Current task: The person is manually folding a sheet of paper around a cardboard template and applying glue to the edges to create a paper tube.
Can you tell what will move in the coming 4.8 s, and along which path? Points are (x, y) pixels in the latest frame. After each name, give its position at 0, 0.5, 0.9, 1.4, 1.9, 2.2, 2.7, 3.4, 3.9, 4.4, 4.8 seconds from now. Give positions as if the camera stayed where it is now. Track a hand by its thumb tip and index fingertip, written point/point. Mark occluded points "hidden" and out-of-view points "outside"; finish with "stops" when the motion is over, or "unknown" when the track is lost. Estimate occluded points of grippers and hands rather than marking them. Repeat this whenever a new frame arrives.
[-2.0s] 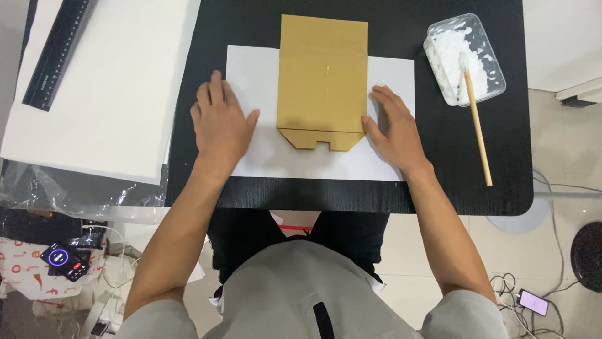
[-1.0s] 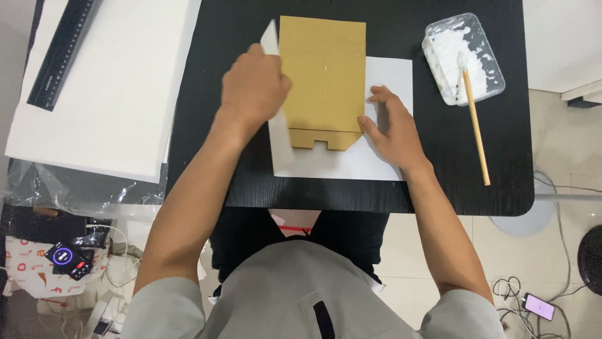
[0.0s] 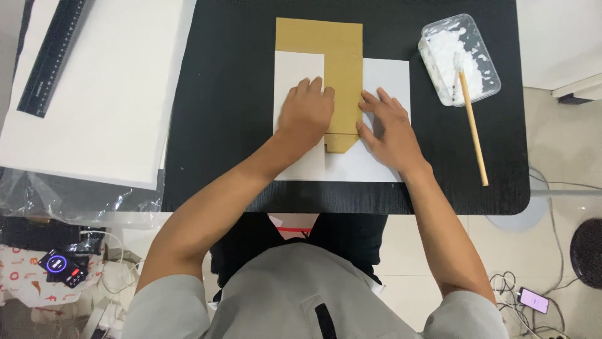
left hand: (317, 109)/(322, 102) (286, 93)/(291, 89) (302, 117)/(311, 95) (307, 125)/(315, 98) stops
right hand: (356, 125)/(359, 105) (356, 125)/(359, 106) (354, 124)/(357, 107) (378, 110)/(396, 82) (398, 106)/(417, 92) (377, 97)/(394, 70) (317, 101)/(321, 80) (303, 124)/(296, 102) (363, 90)/(360, 54) (320, 101)/(312, 72) (312, 105)/(307, 77)

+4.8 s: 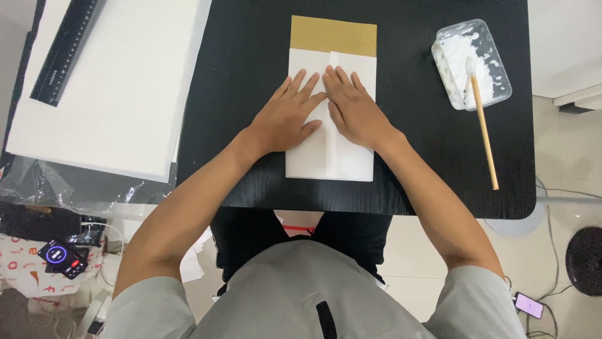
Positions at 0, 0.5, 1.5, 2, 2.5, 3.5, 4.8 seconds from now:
brown cardboard template: (333, 83) (333, 83) (333, 83) (333, 83) (331, 82) (332, 91) (320, 82)
left hand: (322, 122)/(327, 94) (320, 122)/(324, 93) (318, 118)/(326, 89) (258, 139)/(292, 133) (270, 166)/(292, 170) (309, 101)/(340, 91) (314, 104)/(328, 84)
right hand: (328, 103)/(323, 75) (344, 93)/(347, 57) (331, 101)/(327, 72) (332, 102)/(328, 74) (331, 103)/(327, 74) (329, 134)/(323, 103) (340, 119)/(343, 88)

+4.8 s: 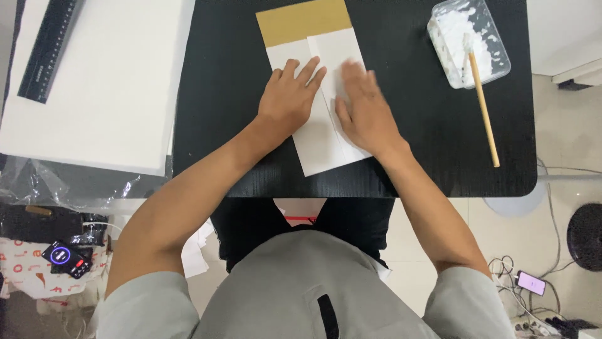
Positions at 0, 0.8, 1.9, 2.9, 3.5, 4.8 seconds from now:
white paper sheet: (322, 100) (314, 106) (334, 101) stops
brown cardboard template: (314, 66) (301, 75) (311, 74) stops
wooden glue brush: (483, 102) (483, 102) (510, 86) (521, 9) (516, 4) (461, 45)
left hand: (309, 89)/(323, 67) (290, 94)/(307, 76) (324, 78)/(334, 84) (352, 50)/(365, 56) (350, 51)/(368, 49) (352, 53)/(370, 40)
right hand: (336, 103)/(338, 70) (360, 193)/(373, 158) (493, 101)/(522, 85) (541, 2)/(533, 16) outside/(533, 11) (435, 40)/(435, 40)

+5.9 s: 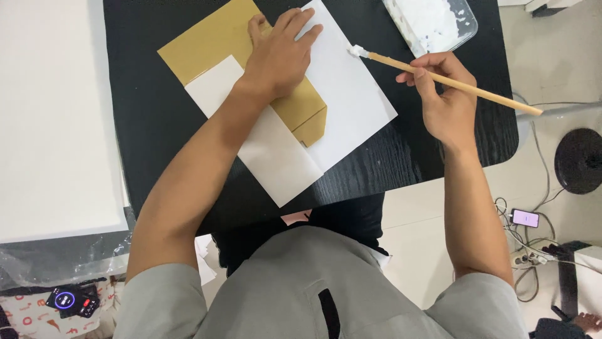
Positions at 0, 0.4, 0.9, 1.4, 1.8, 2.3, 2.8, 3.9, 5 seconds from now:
wooden glue brush: (444, 81) (451, 96) (461, 116) (472, 139) (477, 150) (513, 145) (499, 113) (504, 100) (483, 49)
right hand: (416, 65)/(411, 66) (423, 81)/(418, 82) (435, 98)/(430, 99) (442, 119)/(438, 117) (446, 133)/(442, 131) (475, 133)/(471, 134) (453, 104)/(445, 104) (456, 99)/(447, 102) (436, 50)/(430, 55)

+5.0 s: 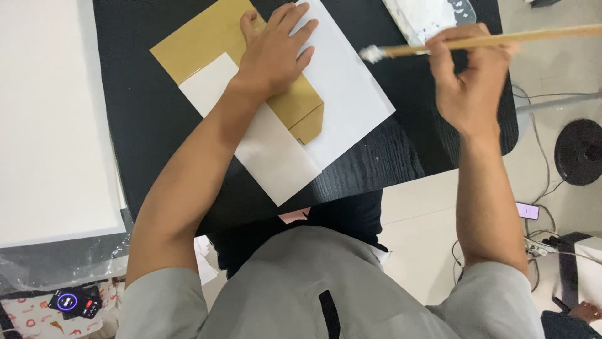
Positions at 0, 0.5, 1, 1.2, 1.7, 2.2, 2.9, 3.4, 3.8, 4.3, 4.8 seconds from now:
wooden glue brush: (482, 41) (461, 11) outside outside outside outside outside (472, 68) (467, 70) stops
left hand: (308, 46)/(312, 24) (308, 45)/(313, 23) (308, 45)/(309, 20) (307, 46)/(303, 18) (308, 46)/(305, 19) (308, 46)/(304, 18) (308, 25)/(312, 14) (214, 134)/(215, 134) (227, 145)/(228, 140) stops
right hand: (434, 44)/(428, 49) (408, 16)/(399, 23) (391, 1)/(382, 17) (399, 5)/(391, 14) outside outside outside (466, 81)/(473, 71) (452, 133)/(449, 131) (386, 154)/(367, 139) (396, 104)/(418, 66)

